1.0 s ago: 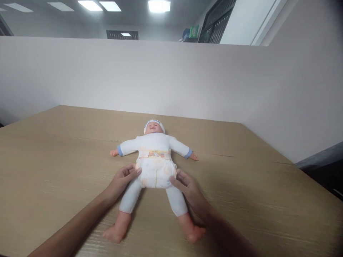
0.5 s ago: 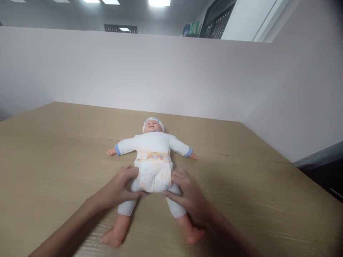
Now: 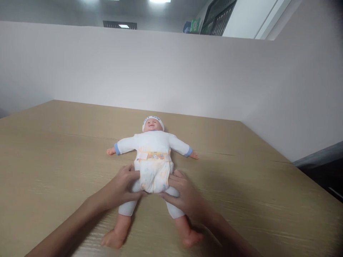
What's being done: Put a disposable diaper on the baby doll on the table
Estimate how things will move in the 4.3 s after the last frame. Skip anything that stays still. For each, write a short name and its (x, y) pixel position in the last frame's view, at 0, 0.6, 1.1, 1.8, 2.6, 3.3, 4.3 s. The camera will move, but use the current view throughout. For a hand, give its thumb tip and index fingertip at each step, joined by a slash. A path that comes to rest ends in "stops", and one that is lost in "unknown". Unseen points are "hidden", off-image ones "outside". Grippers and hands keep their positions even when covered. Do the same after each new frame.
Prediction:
left hand: (145, 194)/(146, 187) (140, 195)/(141, 192) (142, 194)/(142, 190) (142, 196)/(144, 181) (142, 182)/(143, 177) (139, 171)/(140, 173) (135, 165)/(136, 163)
right hand: (160, 194)/(160, 192) (166, 192)/(169, 192) (166, 193)/(167, 192) (167, 192)/(164, 185) (167, 188)/(165, 177) (173, 177)/(174, 171) (175, 180)/(169, 169)

